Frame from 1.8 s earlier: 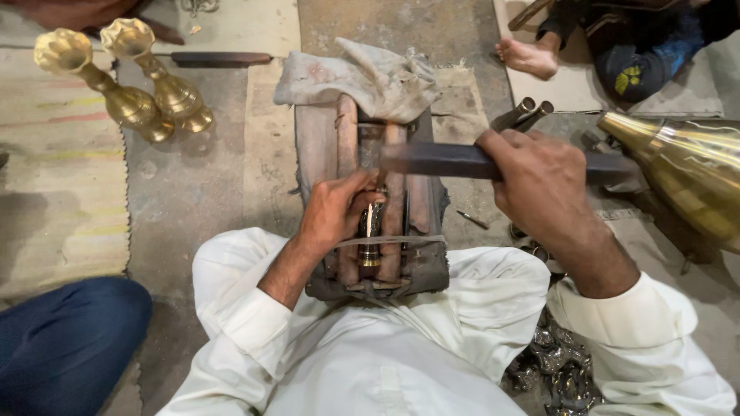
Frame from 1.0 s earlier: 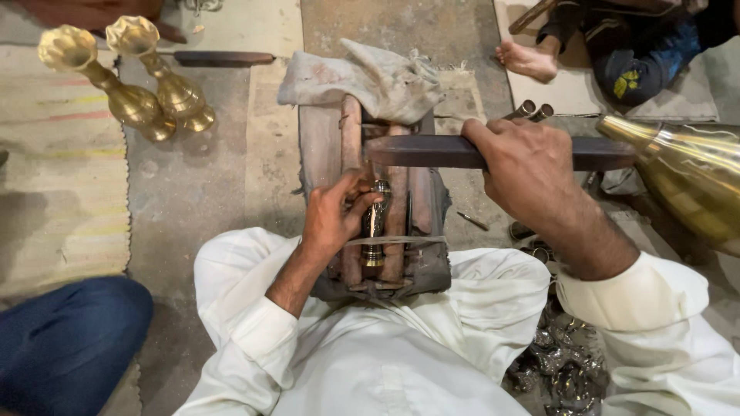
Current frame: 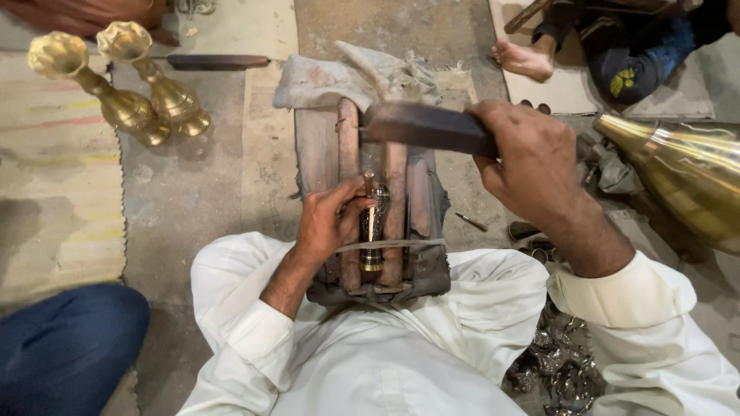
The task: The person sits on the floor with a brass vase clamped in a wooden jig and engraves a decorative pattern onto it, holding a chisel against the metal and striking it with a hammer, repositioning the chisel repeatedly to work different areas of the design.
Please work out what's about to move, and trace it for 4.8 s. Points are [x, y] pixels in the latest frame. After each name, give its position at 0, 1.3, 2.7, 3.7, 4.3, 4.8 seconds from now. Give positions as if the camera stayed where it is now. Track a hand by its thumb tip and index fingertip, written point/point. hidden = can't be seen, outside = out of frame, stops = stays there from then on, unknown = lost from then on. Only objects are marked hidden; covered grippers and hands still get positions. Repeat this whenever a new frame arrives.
dark wooden hammer stick: [472, 135] [400, 179] [370, 177] [456, 257] [483, 215] [497, 212]
small thin chisel: [369, 184] [348, 235] [342, 228] [410, 176] [418, 183] [403, 177]
left hand: [364, 200]/[366, 182] [368, 250]/[360, 238] [362, 245]/[355, 228] [397, 195]/[406, 168] [397, 199]/[405, 179] [392, 198]/[397, 171]
right hand: [478, 149]/[467, 122] [382, 200]/[394, 182] [354, 197]/[379, 180] [440, 261]/[439, 242] [477, 228]/[491, 197] [475, 215]/[492, 199]

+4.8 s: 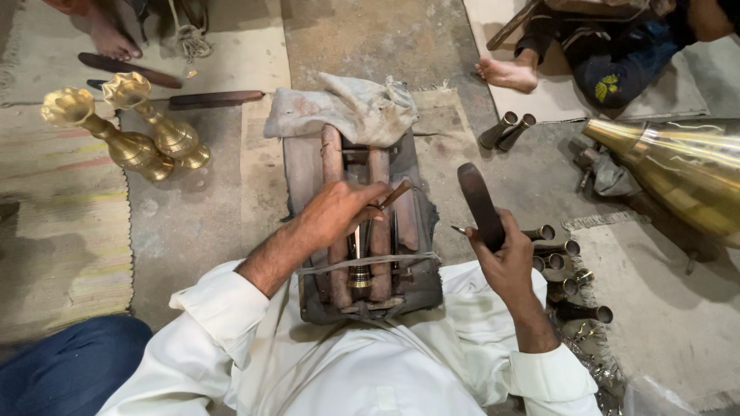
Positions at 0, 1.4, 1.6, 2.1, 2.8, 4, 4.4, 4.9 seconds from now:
dark wooden hammer stick: [489, 224] [458, 163] [430, 154] [454, 150] [471, 193] [439, 147] [406, 140] [409, 154]
small thin chisel: [393, 196] [342, 201] [340, 200] [352, 197] [374, 193] [348, 195] [339, 206] [336, 221]
left hand: [384, 218]/[387, 192] [360, 210]/[349, 202] [359, 210]/[347, 200] [368, 210]/[350, 202] [372, 212]/[372, 186] [362, 210]/[351, 198] [360, 212]/[345, 210] [360, 220]/[344, 220]
right hand: [468, 229]/[484, 212] [445, 169]/[423, 148] [433, 158]/[416, 130] [449, 152]/[423, 136] [470, 212]/[473, 184] [442, 149]/[416, 133] [396, 145]/[372, 128] [400, 161]/[376, 146]

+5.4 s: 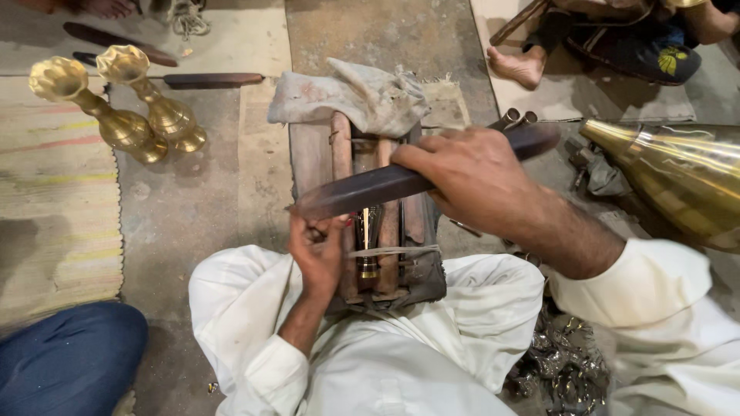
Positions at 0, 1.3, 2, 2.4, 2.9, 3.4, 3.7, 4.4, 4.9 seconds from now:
dark wooden hammer stick: [425, 173] [485, 231] [493, 209] [480, 172] [448, 146] [476, 181] [497, 194] [502, 220] [381, 199]
small thin chisel: [314, 223] [394, 200] [389, 195] [372, 194] [346, 193] [374, 195] [387, 202] [392, 210] [306, 206]
left hand: [343, 216]/[327, 210] [378, 216]/[388, 197] [372, 213]/[382, 193] [367, 210]/[367, 186] [361, 211]/[348, 201] [375, 214]/[372, 194] [377, 218]/[381, 197] [358, 224]/[387, 202] [328, 229]/[320, 207]
right hand: [431, 186]/[405, 158] [465, 243]/[479, 223] [492, 222]/[483, 184] [484, 186]/[477, 147] [437, 148]/[410, 125] [474, 195]/[462, 157] [502, 210]/[485, 172] [499, 228]/[493, 193] [364, 218]/[380, 189]

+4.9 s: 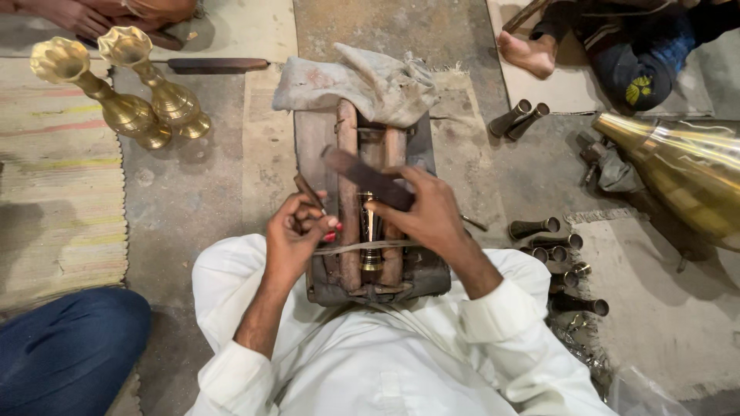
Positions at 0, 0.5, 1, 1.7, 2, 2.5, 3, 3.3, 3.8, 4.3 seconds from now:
dark wooden hammer stick: [387, 191] [404, 188] [482, 215] [497, 198] [492, 181] [488, 182] [501, 187] [492, 208] [495, 223] [494, 234]
small thin chisel: [311, 195] [319, 208] [401, 191] [397, 190] [382, 190] [354, 187] [393, 191] [411, 193] [416, 202] [413, 208]
left hand: [333, 220]/[325, 197] [348, 221]/[345, 200] [385, 210]/[392, 190] [381, 208]/[383, 189] [381, 205]/[378, 184] [371, 201]/[360, 186] [385, 211]/[384, 189] [394, 211]/[398, 191] [382, 211]/[408, 197] [385, 218]/[404, 202]
right hand: [370, 209]/[387, 180] [392, 215]/[398, 192] [464, 226]/[479, 200] [494, 209]/[493, 179] [488, 193]/[480, 160] [476, 189]/[466, 166] [484, 205]/[497, 182] [494, 222]/[495, 193] [488, 241]/[498, 221] [490, 245]/[499, 224]

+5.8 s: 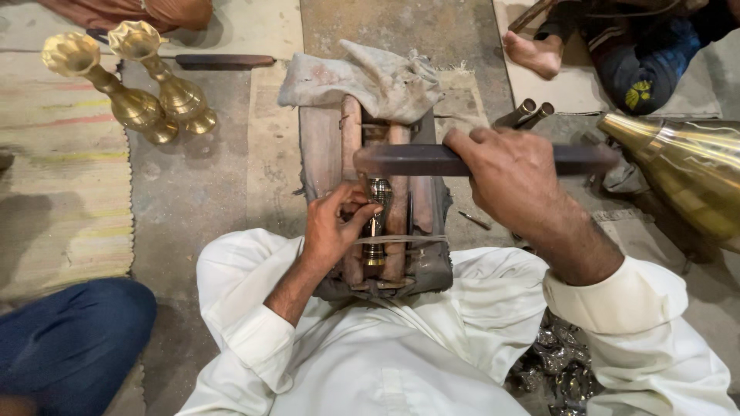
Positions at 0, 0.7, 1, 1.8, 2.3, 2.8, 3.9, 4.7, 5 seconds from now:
dark wooden hammer stick: [486, 159] [500, 183] [508, 208] [465, 220] [489, 172] [473, 142] [514, 172] [473, 283] [470, 277]
small thin chisel: [365, 188] [404, 194] [412, 196] [361, 181] [382, 186] [364, 186] [386, 178] [262, 233] [263, 226]
left hand: [375, 206]/[363, 194] [393, 211]/[390, 195] [396, 213]/[402, 193] [374, 200]/[368, 180] [380, 198]/[376, 178] [380, 202]/[365, 189] [383, 198]/[377, 175] [284, 232]/[276, 220] [289, 225]/[280, 211]
right hand: [472, 164]/[453, 140] [510, 201]/[503, 169] [508, 218]/[505, 188] [461, 240]/[469, 220] [485, 179]/[479, 149] [464, 143]/[442, 123] [503, 177]/[487, 146] [445, 270]/[446, 268] [444, 262]/[445, 258]

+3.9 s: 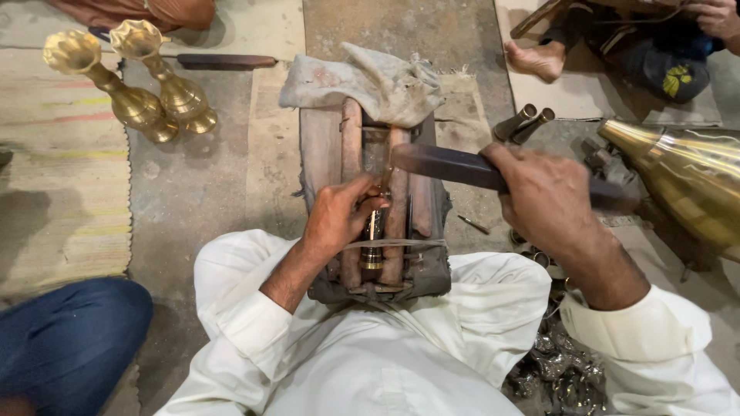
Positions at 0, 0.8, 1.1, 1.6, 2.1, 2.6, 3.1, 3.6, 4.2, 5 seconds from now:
dark wooden hammer stick: [515, 177] [472, 286] [469, 280] [462, 273] [459, 280] [460, 290] [458, 285] [458, 279] [457, 277] [464, 262]
small thin chisel: [386, 180] [262, 233] [263, 226] [257, 221] [264, 228] [246, 235] [330, 202] [366, 186] [320, 184] [347, 185]
left hand: [383, 200]/[378, 178] [284, 233]/[276, 220] [289, 225]/[281, 212] [284, 219]/[275, 204] [287, 230]/[279, 216] [270, 238]/[260, 226] [349, 227]/[344, 208] [381, 203]/[365, 176] [316, 201]/[319, 182] [358, 206]/[352, 192]
right hand: [504, 181]/[488, 150] [444, 273]/[445, 270] [443, 265]/[444, 261] [436, 259]/[436, 253] [436, 268]/[434, 260] [435, 274]/[434, 266] [437, 273]/[434, 263] [435, 267]/[434, 257] [434, 264]/[433, 258] [449, 252]/[438, 243]

